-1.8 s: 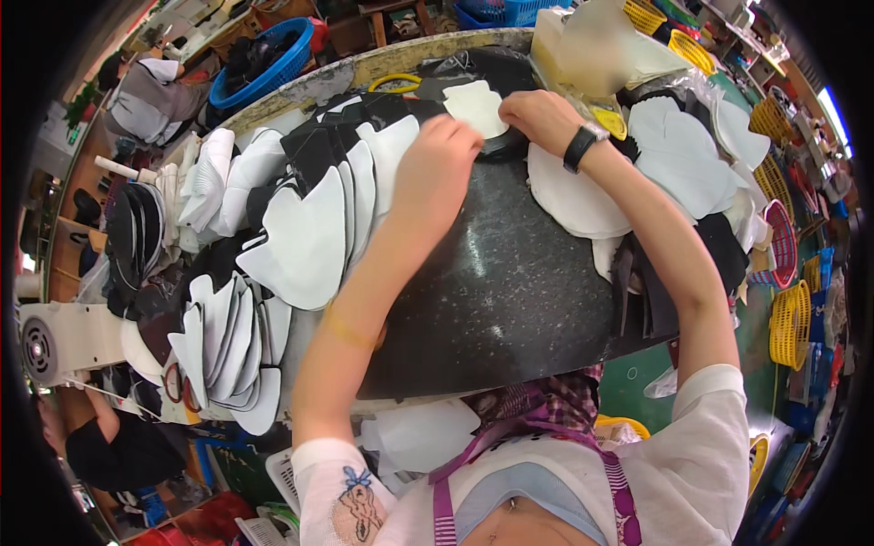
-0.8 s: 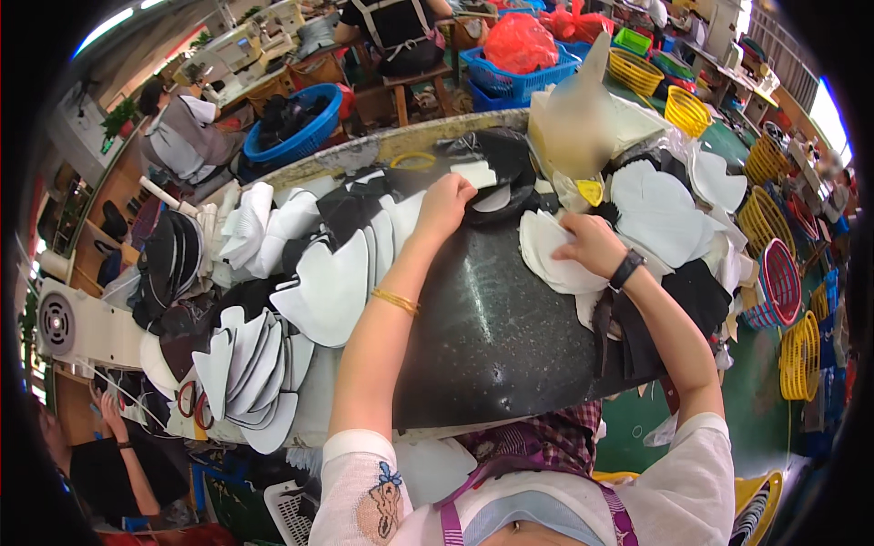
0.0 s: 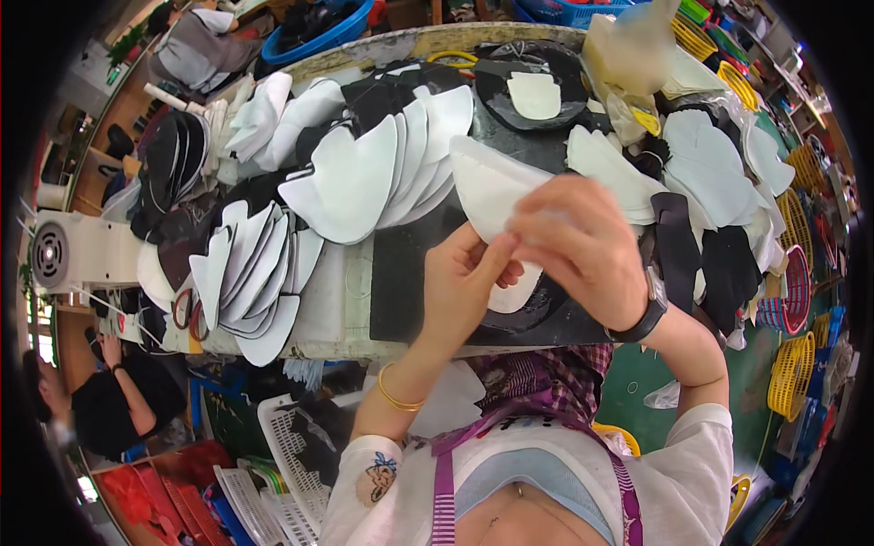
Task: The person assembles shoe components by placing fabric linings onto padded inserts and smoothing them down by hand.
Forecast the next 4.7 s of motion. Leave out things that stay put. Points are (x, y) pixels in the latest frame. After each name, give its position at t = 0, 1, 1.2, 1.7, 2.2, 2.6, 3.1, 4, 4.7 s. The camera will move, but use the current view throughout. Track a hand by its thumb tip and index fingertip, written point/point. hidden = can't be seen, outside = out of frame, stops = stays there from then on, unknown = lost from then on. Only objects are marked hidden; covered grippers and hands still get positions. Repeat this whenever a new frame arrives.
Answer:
translucent half-moon toe piece: (494, 194) (451, 211) (519, 218) (520, 194) (500, 297) (497, 297) (499, 298) (503, 330) (503, 330)
white winged fabric lining: (707, 167) (707, 167) (707, 167) (707, 167) (707, 167) (707, 167) (707, 167) (706, 162) (633, 316)
left hand: (514, 239)/(519, 237) (484, 235)/(497, 240) (479, 235)/(490, 243) (503, 192)/(520, 196) (461, 277)/(451, 236) (420, 280)/(410, 245) (484, 374)/(499, 315) (473, 357)/(483, 351) (524, 253)/(573, 282)
right hand: (532, 241)/(527, 214) (509, 226)/(491, 214) (529, 199)/(526, 200) (541, 253)/(530, 217) (524, 297)/(527, 288) (524, 295)/(534, 288) (532, 297)/(540, 287) (717, 171)/(732, 149) (651, 305)/(669, 296)

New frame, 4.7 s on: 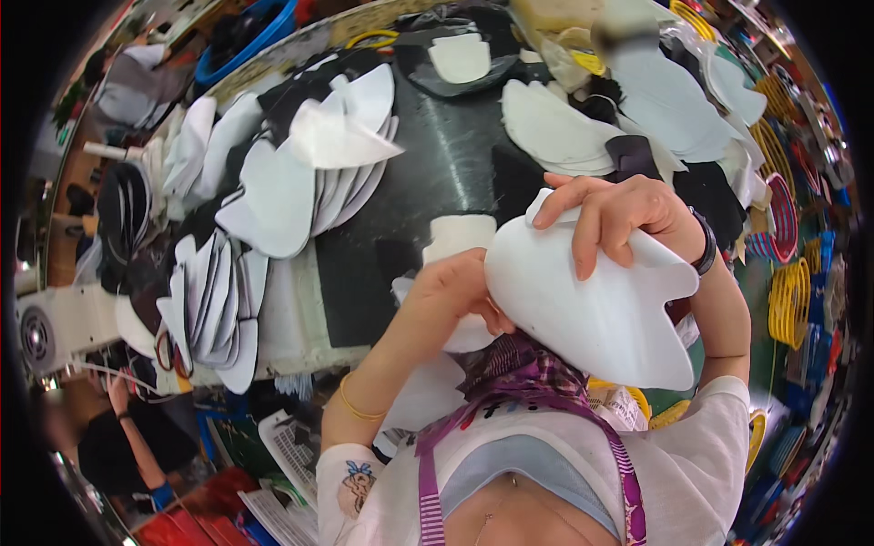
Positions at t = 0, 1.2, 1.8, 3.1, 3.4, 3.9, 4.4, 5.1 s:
white winged fabric lining: (590, 293) (397, 234) (456, 345) (463, 288) (472, 292) (468, 285) stops
left hand: (455, 241)/(522, 258) (382, 417)/(386, 409) (389, 384)/(420, 313) (399, 296)/(372, 276) (392, 292)/(371, 258) (412, 297)/(407, 277) (416, 333)/(419, 302) (402, 319)/(413, 298)
right hand: (610, 278)/(634, 260) (443, 262)/(434, 239) (517, 373)/(511, 351) (521, 292)/(518, 285) (520, 291)/(521, 289) (519, 278)/(510, 274) (518, 274)/(519, 268) (520, 273)/(518, 267)

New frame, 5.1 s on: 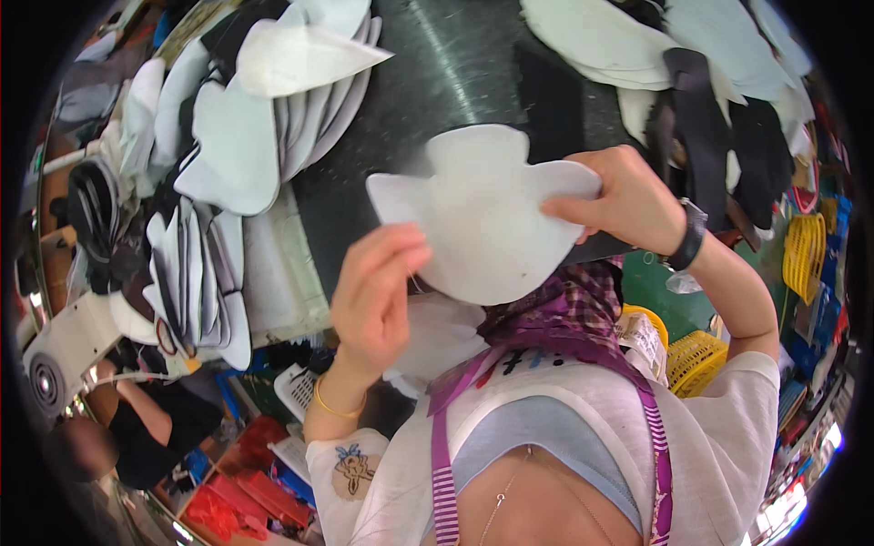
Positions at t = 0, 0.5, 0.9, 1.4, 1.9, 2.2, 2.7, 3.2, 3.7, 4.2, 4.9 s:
black shoe upper with cream pad: (550, 109) (550, 109) (550, 109) (550, 109) (550, 109) (550, 109) (550, 109) (550, 109) (550, 109) (550, 109) (554, 90)
white winged fabric lining: (485, 216) (490, 226) (489, 218) (483, 216) (486, 210) (486, 211) (504, 212) (494, 235) (509, 224) (481, 220) (487, 213)
left hand: (408, 269)/(419, 245) (461, 310)/(450, 259) (450, 308)/(455, 290) (474, 286)/(494, 260) (485, 282)/(522, 247) (484, 279)/(521, 248) (445, 190)/(430, 140) (439, 217)/(425, 195) (458, 218)/(466, 163) (448, 207)/(453, 166) (479, 287)/(502, 264)
right hand: (555, 205)/(550, 194) (538, 205)/(516, 213) (553, 210)/(545, 203) (552, 210)/(542, 190) (573, 178)/(575, 153) (584, 187)/(589, 151) (483, 145)/(475, 125) (496, 182)/(486, 161) (492, 129)/(484, 107) (497, 260)/(474, 194) (543, 216)/(544, 174)

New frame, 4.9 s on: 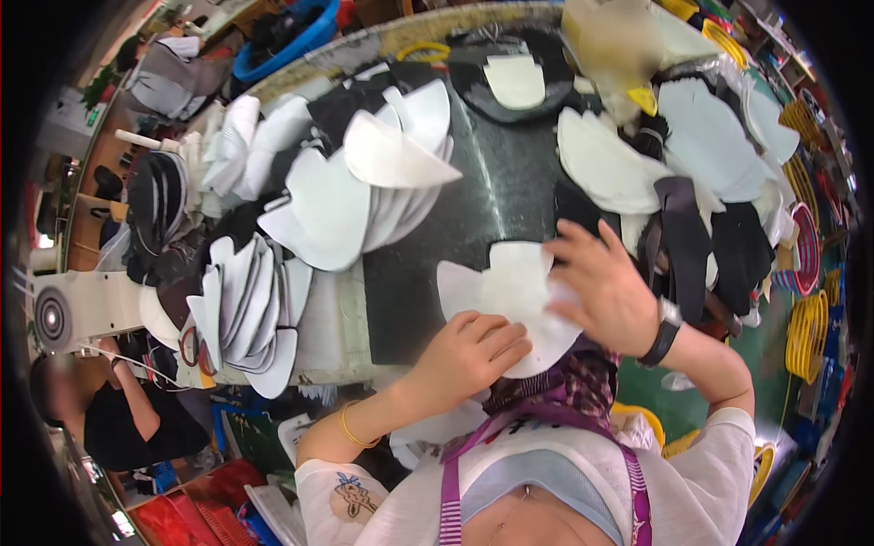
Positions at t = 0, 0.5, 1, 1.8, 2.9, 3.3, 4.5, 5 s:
black shoe upper with cream pad: (574, 218) (307, 127) stops
black shoe upper with cream pad: (515, 82) (515, 64) (524, 266) stops
translucent half-moon toe piece: (392, 156) (397, 150) (386, 222) (459, 266) (467, 261) (539, 175) (504, 307) (509, 307)
white winged fabric lining: (516, 303) (310, 207) stops
left hand: (501, 361)/(521, 344) (390, 212)/(385, 184) (351, 228)/(380, 228) (493, 290)/(501, 284) (451, 259)/(437, 272) (434, 367)/(461, 344) (477, 400)/(474, 394) (496, 378)/(513, 321)
right hand: (556, 310)/(560, 278) (546, 83)/(531, 75) (522, 298)/(523, 227) (515, 292)/(501, 274) (520, 234)/(520, 233) (588, 180)/(591, 174) (541, 302)/(544, 293) (544, 303)/(548, 294)

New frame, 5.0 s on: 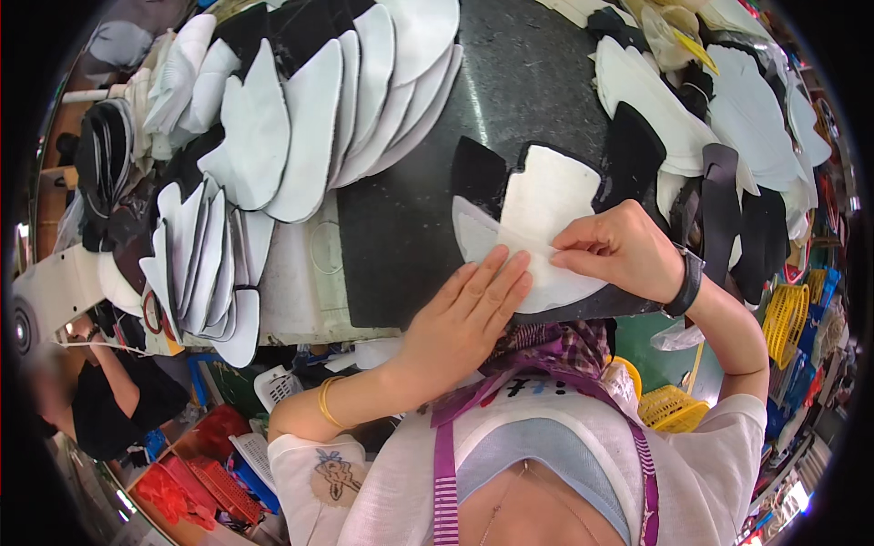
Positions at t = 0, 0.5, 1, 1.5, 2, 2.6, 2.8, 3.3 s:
translucent half-moon toe piece: (526, 266) (546, 263) (564, 286) (564, 315) stops
white winged fabric lining: (751, 116) (751, 116) (751, 116) (734, 101) (752, 191) (466, 264) (510, 253) (535, 259)
left hand: (494, 338)/(521, 276) (510, 327)/(511, 266) (475, 313)/(511, 290) (501, 335)/(508, 327) (584, 267)/(603, 266) (588, 286)/(566, 284) (580, 304)/(574, 302) (412, 414)/(432, 377)
right hand: (563, 261)/(567, 250) (576, 258)/(579, 238) (610, 234)/(617, 211) (738, 105)/(749, 100) (767, 172)/(767, 130) (589, 344)/(601, 262) (608, 247)/(591, 238) (615, 340)/(621, 317)

